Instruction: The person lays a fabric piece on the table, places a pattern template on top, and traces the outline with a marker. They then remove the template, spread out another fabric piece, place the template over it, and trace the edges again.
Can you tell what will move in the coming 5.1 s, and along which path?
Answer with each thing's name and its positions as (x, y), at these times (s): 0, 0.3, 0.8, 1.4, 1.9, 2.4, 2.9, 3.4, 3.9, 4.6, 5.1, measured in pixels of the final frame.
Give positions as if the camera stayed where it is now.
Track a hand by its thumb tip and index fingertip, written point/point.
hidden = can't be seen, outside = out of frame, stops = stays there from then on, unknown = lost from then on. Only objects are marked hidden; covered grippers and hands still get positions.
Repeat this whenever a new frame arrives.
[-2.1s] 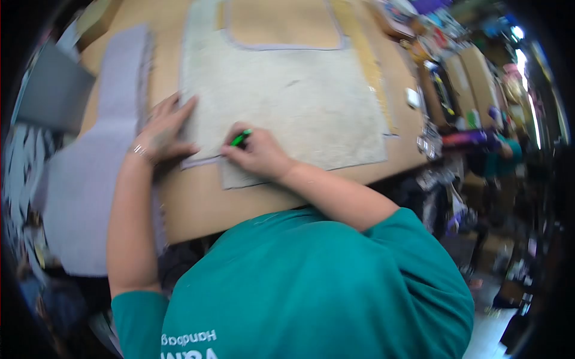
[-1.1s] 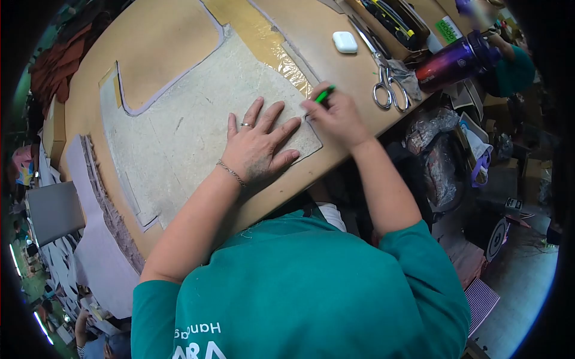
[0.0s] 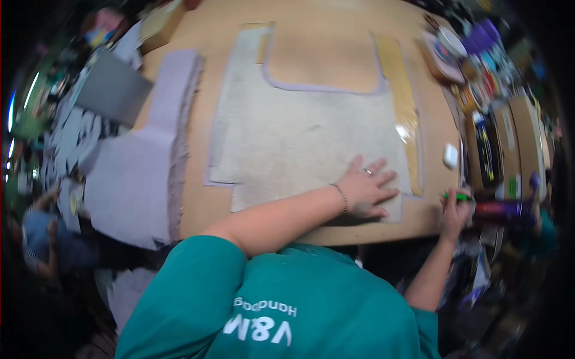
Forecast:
green marker pen: (458, 197) (416, 149) (199, 144) (228, 52) (233, 28) (198, 148) (232, 45) (285, 13) (261, 11) (289, 14) (281, 15)
left hand: (384, 214)/(394, 190) (317, 153)/(315, 126) (277, 143)/(272, 111) (281, 143)/(275, 113) (282, 142)/(274, 112) (276, 138)/(272, 110) (284, 143)/(277, 112) (254, 70)/(253, 61) (262, 36)/(260, 28) unknown
right hand: (453, 190)/(452, 191) (410, 144)/(409, 145) (198, 161)/(201, 153) (223, 64)/(228, 57) (222, 34)/(228, 32) (196, 165)/(200, 157) (225, 55)/(233, 50) (276, 12)/(281, 14) (252, 14)/(259, 13) (279, 16)/(284, 16) (274, 17)/(279, 16)

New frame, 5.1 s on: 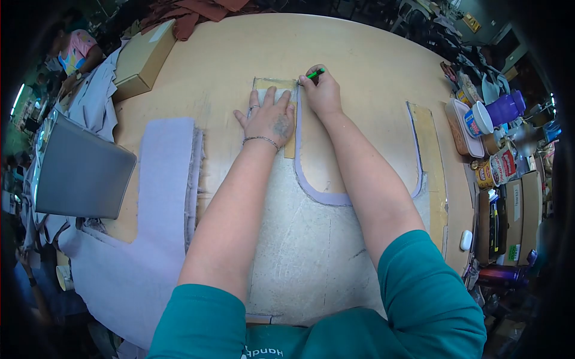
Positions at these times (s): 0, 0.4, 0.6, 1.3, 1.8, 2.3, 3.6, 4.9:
green marker pen: (313, 74) (310, 200) (380, 204) (416, 82) (313, 73) (335, 205) (435, 102) (475, 267)
right hand: (303, 77)/(309, 76) (310, 198)/(311, 191) (369, 209)/(373, 201) (405, 79)/(408, 81) (302, 76)/(309, 76) (325, 207)/(327, 201) (429, 96)/(430, 99) (469, 263)/(470, 263)

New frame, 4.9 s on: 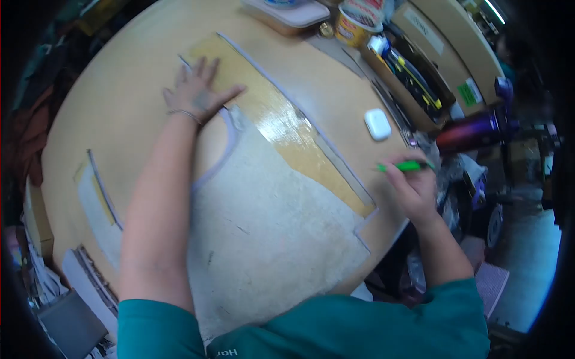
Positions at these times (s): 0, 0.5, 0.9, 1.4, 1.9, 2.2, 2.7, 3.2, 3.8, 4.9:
green marker pen: (404, 166) (228, 18) (400, 212) (207, 11) (186, 29) (190, 24) (245, 7) (115, 214) (179, 205) (360, 161)
grey U-shaped pattern template with yellow tape: (247, 220) (247, 220) (247, 220) (247, 220) (247, 220) (247, 220) (247, 220) (247, 220) (247, 220) (224, 245)
right hand: (388, 167)/(391, 164) (215, 24)/(224, 24) (384, 210)/(387, 205) (193, 15)/(199, 20) (174, 40)/(184, 38) (180, 38)/(189, 33) (233, 5)/(235, 11) (113, 226)/(115, 219) (170, 216)/(172, 209) (354, 174)/(358, 170)

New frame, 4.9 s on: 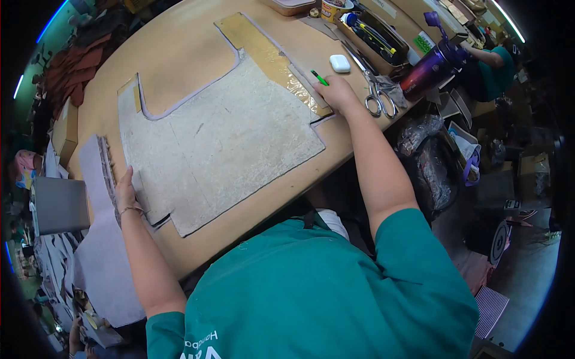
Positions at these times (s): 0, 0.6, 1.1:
green marker pen: (321, 79) (299, 65) (323, 72)
left hand: (129, 167)/(131, 170) (135, 168)/(127, 169) (133, 178)/(127, 174)
right hand: (315, 86)/(322, 89) (291, 76)/(301, 77) (305, 84)/(302, 69)

